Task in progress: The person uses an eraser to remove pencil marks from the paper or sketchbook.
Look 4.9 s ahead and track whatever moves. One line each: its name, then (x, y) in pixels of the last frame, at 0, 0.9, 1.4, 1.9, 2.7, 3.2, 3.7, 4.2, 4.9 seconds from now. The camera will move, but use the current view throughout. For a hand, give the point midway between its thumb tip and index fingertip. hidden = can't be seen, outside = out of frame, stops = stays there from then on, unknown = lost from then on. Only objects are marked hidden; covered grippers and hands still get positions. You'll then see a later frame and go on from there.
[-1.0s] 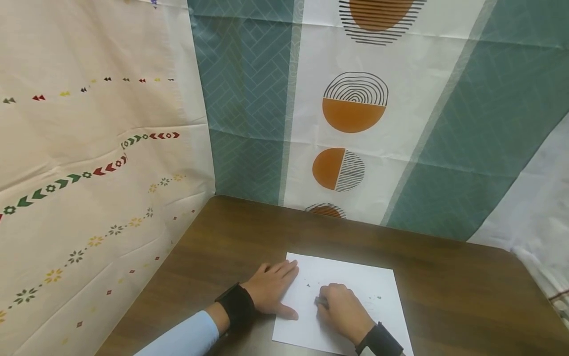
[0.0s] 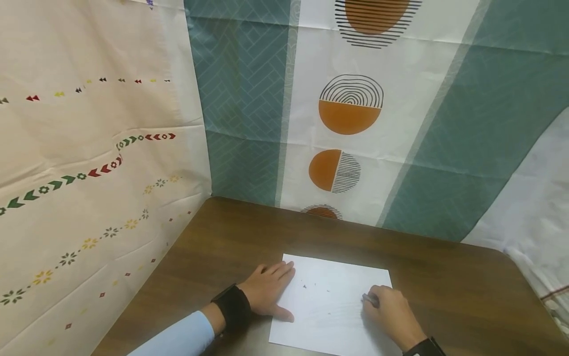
gray eraser: (369, 299) (316, 306) (311, 308) (357, 300) (328, 301) (325, 304) (370, 299) (325, 305) (321, 308)
right hand: (366, 305) (309, 311) (307, 313) (355, 307) (322, 308) (322, 310) (367, 306) (321, 312) (319, 315)

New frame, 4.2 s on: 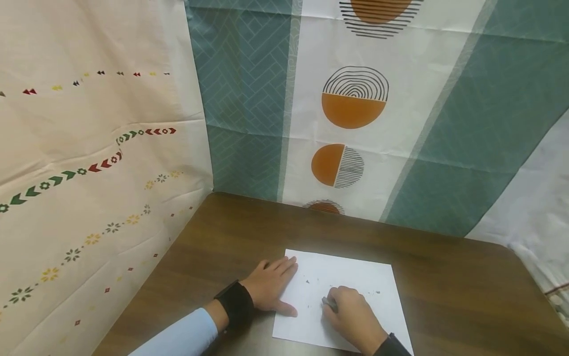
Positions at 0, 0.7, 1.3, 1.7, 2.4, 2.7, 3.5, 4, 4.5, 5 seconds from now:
gray eraser: (328, 302) (324, 304) (372, 296) (331, 300) (350, 297) (378, 298) (333, 294) (312, 296) (308, 312) (328, 305)
right hand: (324, 308) (322, 311) (369, 304) (327, 307) (348, 306) (375, 304) (326, 301) (309, 301) (304, 316) (325, 312)

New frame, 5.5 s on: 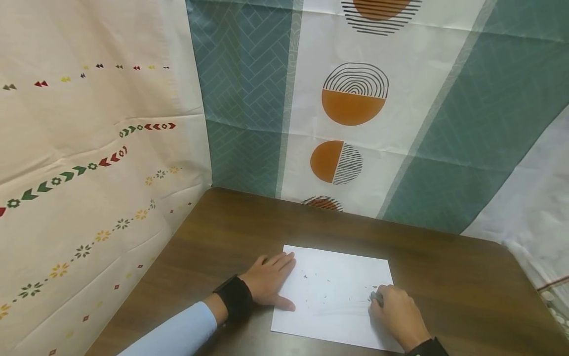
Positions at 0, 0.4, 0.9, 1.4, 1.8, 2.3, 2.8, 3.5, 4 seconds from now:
gray eraser: (376, 297) (364, 294) (327, 297) (313, 307) (347, 299) (376, 296) (361, 290) (315, 303) (328, 302)
right hand: (374, 303) (360, 299) (321, 303) (312, 313) (346, 306) (374, 303) (357, 297) (308, 309) (325, 310)

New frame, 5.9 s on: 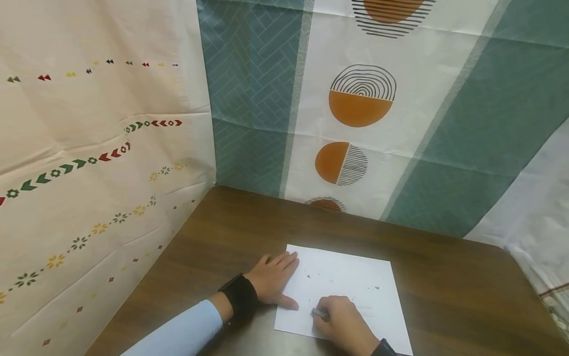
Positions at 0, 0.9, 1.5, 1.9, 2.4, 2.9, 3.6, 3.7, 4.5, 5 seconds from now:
gray eraser: (318, 313) (355, 312) (386, 314) (382, 311) (366, 306) (352, 302) (330, 307) (328, 308) (339, 310) (367, 309)
right hand: (313, 318) (354, 320) (382, 321) (378, 317) (362, 313) (348, 309) (325, 312) (323, 313) (337, 317) (365, 317)

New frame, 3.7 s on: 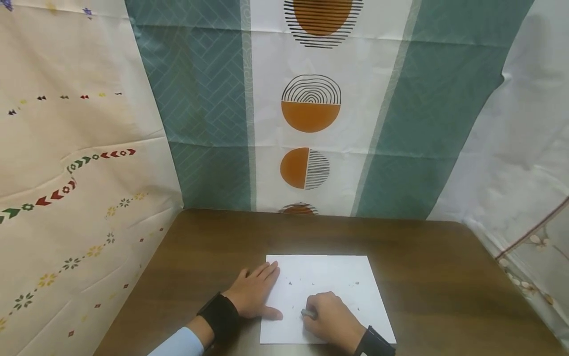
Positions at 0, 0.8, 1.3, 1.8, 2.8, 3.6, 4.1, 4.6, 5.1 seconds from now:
gray eraser: (308, 313) (319, 313) (346, 307) (364, 306) (332, 304) (302, 315) (314, 308) (350, 299) (357, 296)
right hand: (304, 320) (318, 320) (345, 315) (362, 312) (327, 313) (297, 321) (310, 316) (347, 305) (354, 304)

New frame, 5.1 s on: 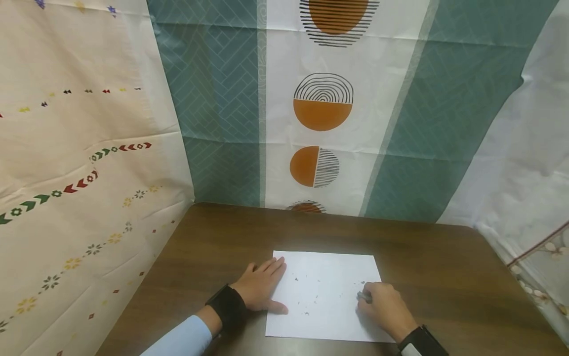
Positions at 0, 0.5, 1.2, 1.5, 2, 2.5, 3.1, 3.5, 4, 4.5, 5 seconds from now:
gray eraser: (364, 296) (336, 295) (319, 307) (335, 301) (365, 291) (358, 290) (312, 298) (332, 290) (350, 288) (350, 288) (368, 286)
right hand: (360, 303) (332, 302) (315, 313) (332, 308) (361, 295) (354, 297) (309, 304) (329, 297) (348, 294) (345, 291) (362, 289)

